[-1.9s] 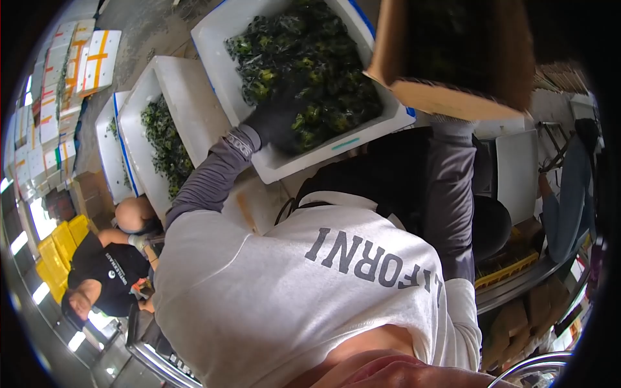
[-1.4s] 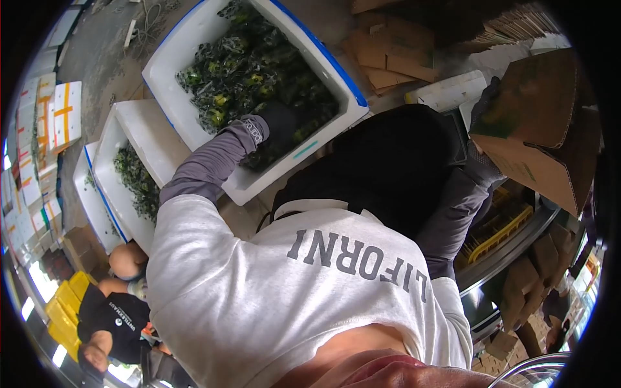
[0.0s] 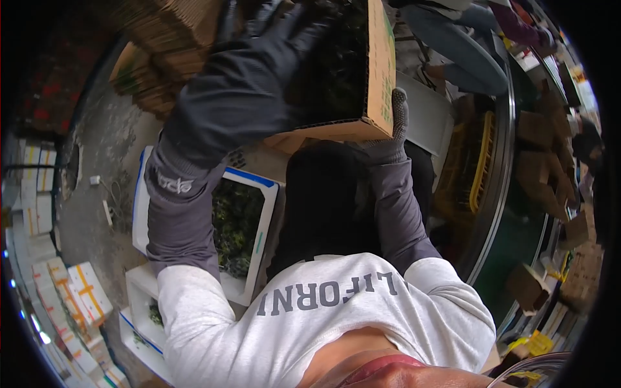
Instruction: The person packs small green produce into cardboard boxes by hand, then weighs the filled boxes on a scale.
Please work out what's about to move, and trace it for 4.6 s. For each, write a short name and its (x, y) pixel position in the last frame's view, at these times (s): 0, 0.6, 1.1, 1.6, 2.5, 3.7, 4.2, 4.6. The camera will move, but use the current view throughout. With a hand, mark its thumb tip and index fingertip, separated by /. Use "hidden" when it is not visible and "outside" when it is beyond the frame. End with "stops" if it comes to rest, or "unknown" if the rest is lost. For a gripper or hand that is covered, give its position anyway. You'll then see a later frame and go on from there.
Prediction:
printed cardboard box: (335, 73) (431, 89) (417, 104) (417, 104) (412, 99) (532, 205) stops
handful of wrapped green produce: (325, 63) (412, 90) hidden hidden hidden hidden hidden hidden
left hand: (279, 84)/(280, 34) (388, 81)/(397, 66) (370, 85)/(370, 72) (245, 109)/(237, 101) (381, 94)/(385, 85) (403, 79)/(401, 80) (292, 124)/(271, 107) (300, 132)/(288, 114)
right hand: (406, 95)/(376, 74) (424, 119)/(414, 105) (425, 157)/(415, 153) (456, 142)/(449, 139) (432, 107)/(427, 112) (509, 189)/(523, 190) (451, 116)/(457, 109) (426, 107)/(426, 100)

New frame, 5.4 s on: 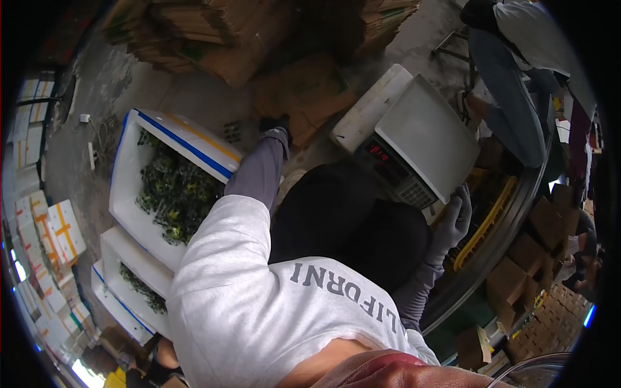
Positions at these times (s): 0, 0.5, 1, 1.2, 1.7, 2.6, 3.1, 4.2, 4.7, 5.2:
printed cardboard box: (303, 95) (322, 93) (487, 142) (476, 166) (443, 162) (456, 154) (451, 148) (435, 152) (423, 143) (429, 140)
left hand: (289, 121)/(272, 116) (284, 117)/(283, 115) (441, 215)/(444, 202) (471, 143)/(467, 134) (457, 128)/(459, 103) (462, 121)/(455, 110) (472, 110)/(469, 84) (447, 177)/(461, 157) (479, 154)/(461, 133) (435, 153)/(459, 126)
right hand: (458, 200)/(460, 188) (428, 166)/(428, 146) (504, 170)/(526, 165) (488, 179)/(513, 157) (478, 172)/(469, 153) (511, 161)/(501, 127) (472, 133)/(486, 124) (462, 148)/(444, 140) (454, 148)/(442, 134) (453, 141)/(435, 125)

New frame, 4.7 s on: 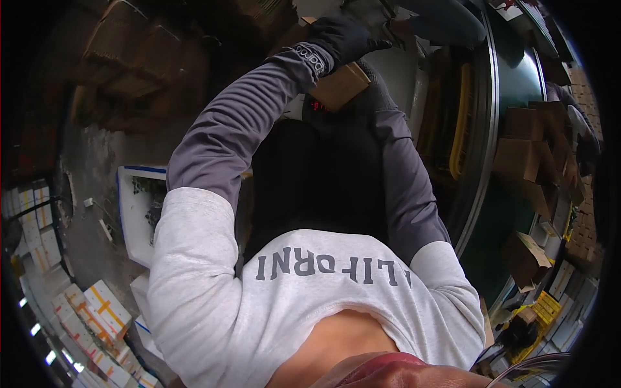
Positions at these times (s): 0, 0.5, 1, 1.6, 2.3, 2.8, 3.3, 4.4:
printed cardboard box: (332, 70) (326, 62) (278, 70) (228, 84) (223, 84) (227, 85) (248, 61) (211, 79)
handful of wrapped green produce: hidden hidden hidden hidden (166, 184) (127, 203) hidden hidden
left hand: (379, 45)/(355, 41) (319, 63)/(310, 28) (318, 64)/(278, 21) (166, 185)/(157, 185) (176, 183)/(167, 178) (124, 220)/(117, 214) (119, 175)/(93, 169) (200, 188)/(194, 185)
right hand: (361, 58)/(346, 54) (358, 53)/(337, 52) (323, 46)/(294, 52) (261, 60)/(252, 59) (249, 55)/(238, 61) (258, 57)/(247, 64) (273, 65)/(268, 54) (263, 58)/(238, 64)

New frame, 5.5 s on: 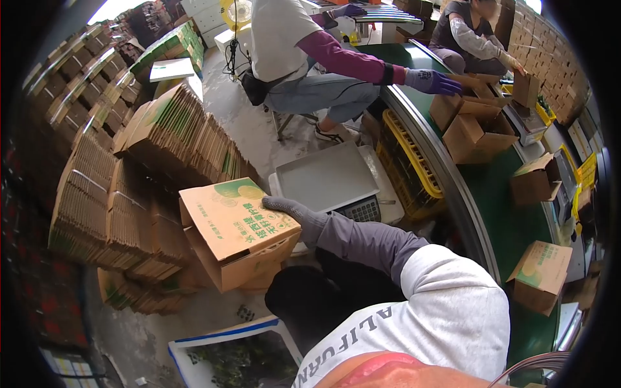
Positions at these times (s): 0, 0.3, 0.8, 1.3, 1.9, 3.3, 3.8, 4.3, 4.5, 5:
printed cardboard box: (240, 231) (239, 234) (243, 226) (284, 185) (303, 179) (327, 166) (325, 171) (325, 171) (329, 174) (329, 174)
handful of wrapped green produce: hidden hidden hidden (208, 352) (282, 147) hidden hidden hidden hidden hidden
left hand: (243, 322)/(235, 322) (244, 325)/(235, 324) (241, 331)/(236, 330) (196, 358)/(195, 344) (312, 168)/(306, 149) (305, 166)/(304, 151) (295, 169)/(285, 156) (292, 183)/(282, 172) (313, 178)/(299, 168) (300, 180)/(302, 163)
right hand: (266, 198)/(252, 211) (263, 203)/(250, 215) (269, 195)/(256, 205) (324, 169)/(302, 175) (340, 173)/(320, 175) (352, 187)/(339, 194) (387, 153)/(368, 153) (356, 137)/(354, 133) (344, 168)/(343, 163) (346, 156)/(336, 144)

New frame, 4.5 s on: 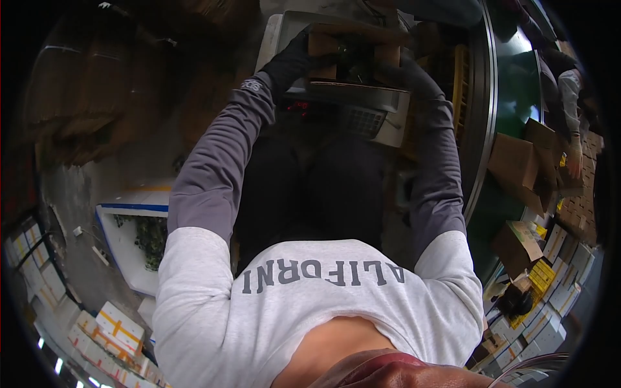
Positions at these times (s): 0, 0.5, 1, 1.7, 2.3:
printed cardboard box: (356, 58) (356, 60) (358, 58) (356, 54) (376, 63)
left hand: (332, 53)/(321, 28) (312, 44)/(329, 26) (332, 65)/(338, 35) (300, 14)/(303, 6) (344, 38)/(348, 40)
right hand: (380, 64)/(380, 56) (391, 53)/(389, 32) (385, 62)/(393, 43) (391, 41)/(391, 43) (423, 58)/(410, 57)

